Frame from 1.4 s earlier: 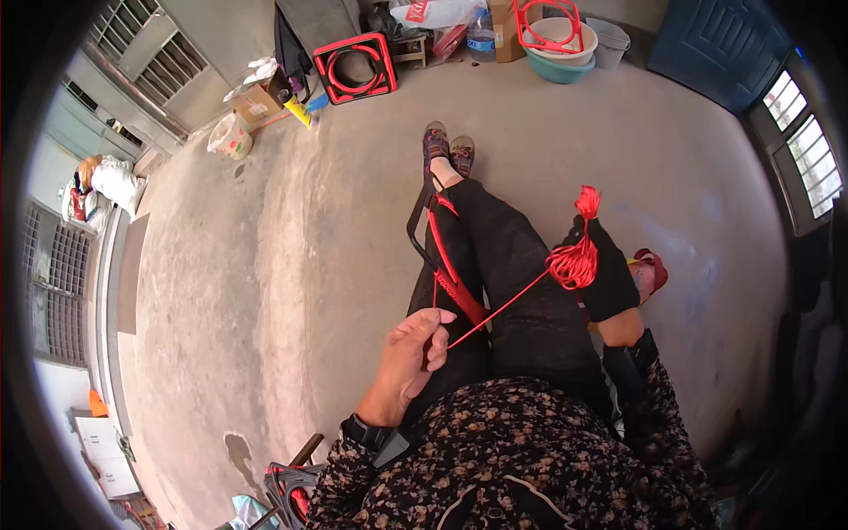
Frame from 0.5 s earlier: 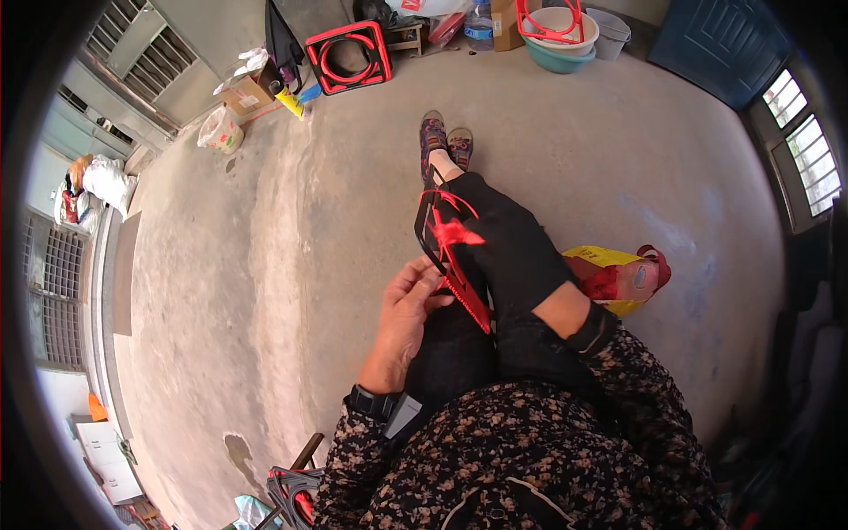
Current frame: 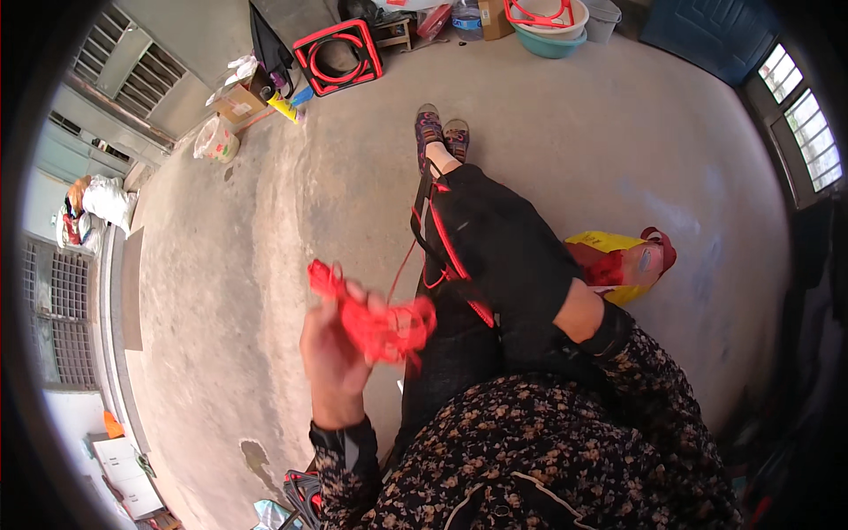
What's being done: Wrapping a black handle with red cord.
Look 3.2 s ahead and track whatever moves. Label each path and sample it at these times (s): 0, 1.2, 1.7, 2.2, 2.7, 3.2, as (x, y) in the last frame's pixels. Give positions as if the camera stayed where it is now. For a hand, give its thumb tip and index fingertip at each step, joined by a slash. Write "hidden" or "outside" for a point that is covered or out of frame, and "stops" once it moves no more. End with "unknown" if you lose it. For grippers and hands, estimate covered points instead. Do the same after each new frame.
bundle of red cord: (378, 322) (377, 253) (522, 244) (503, 291) (493, 253) (406, 271)
left hand: (323, 296)/(353, 292) (376, 266)/(372, 256) (418, 292)/(429, 288) (385, 349)/(410, 346) (364, 315)/(377, 285) (387, 263)/(398, 265)
right hand: (454, 258)/(443, 210) (476, 233)/(467, 206) (519, 261)/(509, 245) (480, 267)/(469, 263) (493, 219)/(490, 175) (446, 256)/(439, 225)

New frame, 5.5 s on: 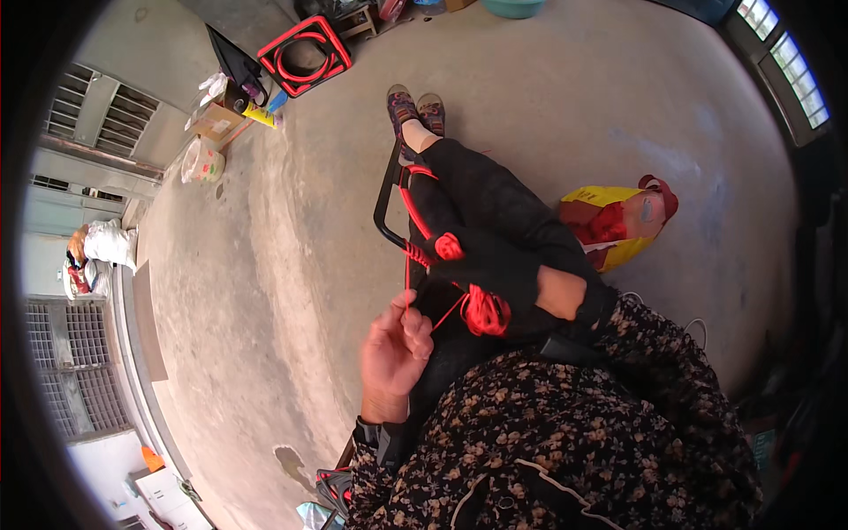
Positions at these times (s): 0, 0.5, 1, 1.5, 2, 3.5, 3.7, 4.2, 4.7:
bundle of red cord: (480, 302) (518, 225) (392, 239) (363, 391) (406, 278) (437, 219) (478, 199) (462, 263) (461, 272)
left hand: (386, 304)/(407, 307) (376, 313)/(394, 319) (410, 247)/(411, 232) (340, 358)/(355, 372) (426, 260)/(415, 252) (394, 258)/(383, 247) (394, 274)/(400, 274) (378, 290)/(396, 291) (380, 265)/(389, 253)
right hand: (438, 264)/(427, 256) (502, 165)/(496, 170) (394, 219)/(398, 211) (405, 320)/(395, 293) (472, 322)/(470, 318) (477, 230)/(463, 205) (519, 244)/(504, 221) (439, 260)/(430, 247) (448, 290)/(450, 254)

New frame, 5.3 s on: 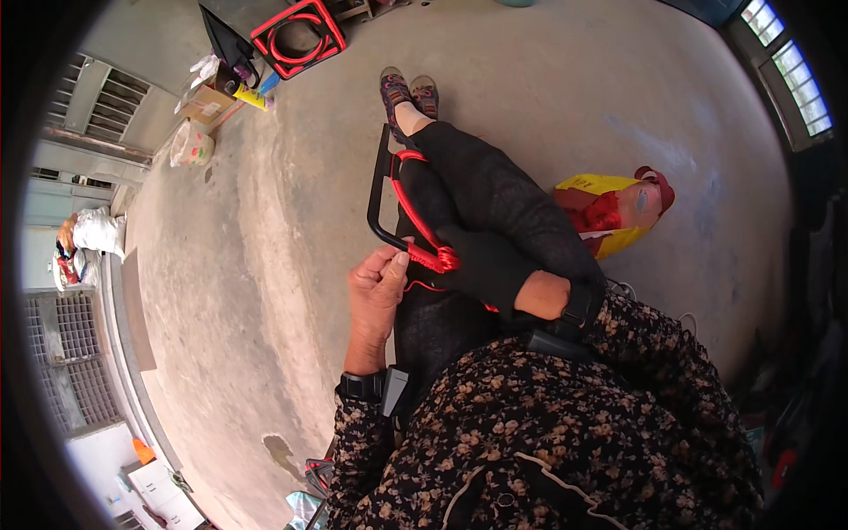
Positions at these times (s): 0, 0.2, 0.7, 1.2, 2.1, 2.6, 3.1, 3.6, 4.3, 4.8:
bundle of red cord: (448, 261) (449, 272) (447, 271) (466, 275) (621, 174) (580, 203) (511, 262) (574, 263) (423, 241) (389, 263)
black metal handle frame with red wrapping: (407, 212) (400, 218) (397, 215) (424, 207) (418, 220) (418, 223) (418, 223) (418, 223) (411, 220) (409, 220)
left hand: (404, 252)/(412, 245) (407, 271)/(406, 265) (416, 265)/(413, 280) (444, 273)/(440, 280) (416, 337)/(434, 350) (329, 300)/(340, 284) (394, 299)/(396, 285) (441, 348)/(447, 358) (425, 265)/(425, 251) (391, 268)/(403, 265)
right hand: (434, 276)/(440, 243) (440, 289)/(443, 265) (441, 284)/(440, 265) (462, 281)/(464, 268) (618, 121)/(599, 114) (581, 136)/(558, 145) (511, 262)/(497, 247) (555, 248)/(557, 245) (431, 235)/(428, 212) (443, 236)/(418, 184)

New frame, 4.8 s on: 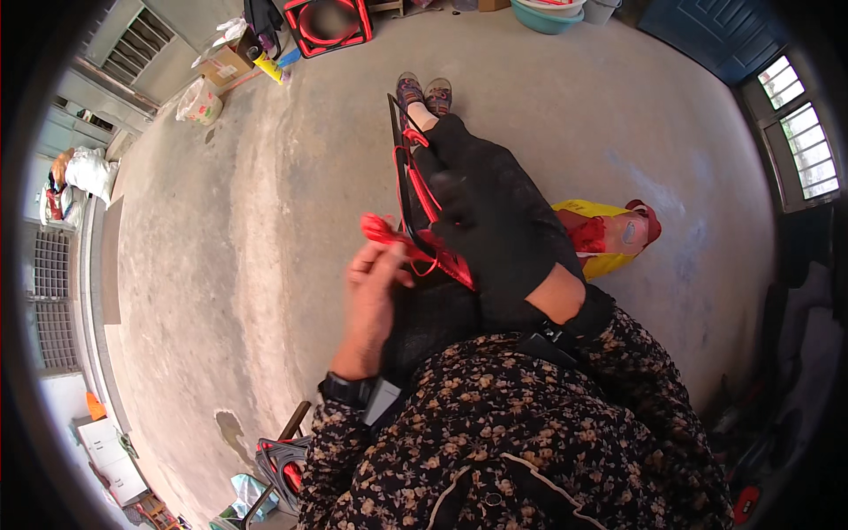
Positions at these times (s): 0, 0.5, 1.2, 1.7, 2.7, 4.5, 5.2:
bundle of red cord: (391, 238) (151, 482) (405, 267) (331, 233) (556, 289) (493, 223) (328, 274)
left hand: (392, 244)/(403, 243) (96, 399)/(107, 414) (448, 267)/(435, 246) (334, 238)/(324, 212) (354, 312)/(380, 320) (333, 369)/(361, 345) (287, 257)/(308, 262)
right hand: (450, 220)/(437, 166) (423, 349)/(413, 325) (519, 315)/(510, 315) (529, 183)/(514, 162) (542, 268)/(524, 242) (480, 191)/(469, 158) (434, 213)/(433, 157)

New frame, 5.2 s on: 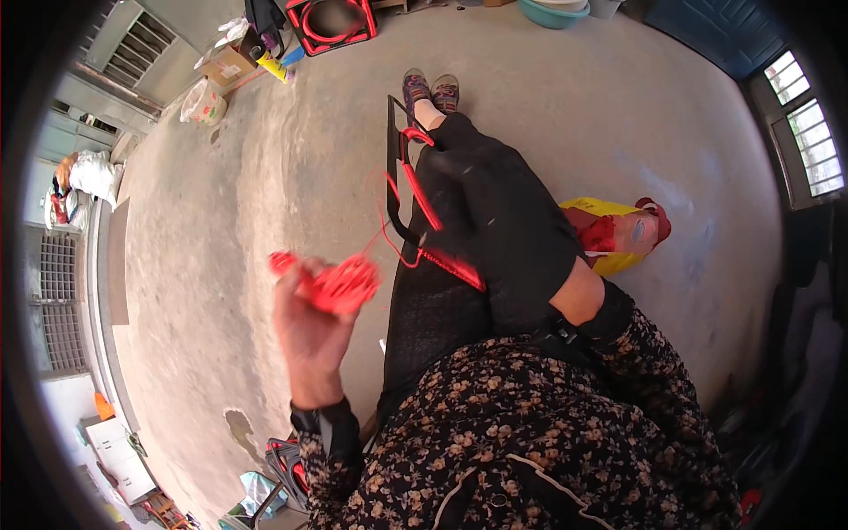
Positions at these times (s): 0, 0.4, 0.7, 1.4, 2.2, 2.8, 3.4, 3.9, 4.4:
bundle of red cord: (334, 282) (260, 356) (400, 290) (315, 232) (544, 386) (443, 256) (440, 193) (355, 253) (317, 331)
left hand: (292, 267)/(313, 270) (212, 326)/(234, 345) (404, 264)/(401, 248) (325, 239)/(324, 222) (347, 308)/(403, 302) (396, 360)/(399, 355) (390, 248)/(391, 214) (307, 249)/(330, 246) (298, 297)/(311, 298)
right hand: (440, 219)/(437, 162) (468, 375)/(462, 357) (507, 356)/(497, 348) (499, 173)/(485, 146) (528, 339)/(498, 329) (437, 272)/(444, 250) (449, 201)/(439, 179) (449, 219)/(446, 171) (481, 364)/(472, 352)

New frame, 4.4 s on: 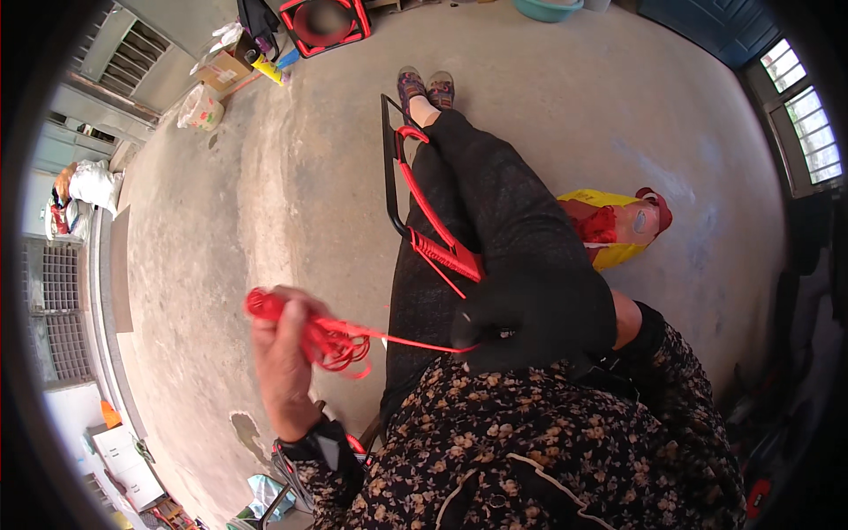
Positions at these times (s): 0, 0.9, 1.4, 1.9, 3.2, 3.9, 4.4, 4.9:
bundle of red cord: (315, 331) (366, 231) (491, 202) (444, 244) (365, 264) (315, 328) (411, 269) (421, 241)
left hand: (295, 298)/(308, 299) (359, 249)/(354, 236) (394, 279)/(410, 268) (373, 308)/(396, 306) (331, 240)/(350, 240) (297, 316)/(290, 285) (428, 258)/(407, 242) (421, 258)/(423, 254)
right hand: (478, 357)/(469, 345) (477, 226)/(453, 194) (501, 214)/(488, 179) (438, 269)/(438, 237) (458, 207)/(447, 160) (452, 253)/(441, 246) (484, 299)/(459, 288) (448, 251)/(438, 231)

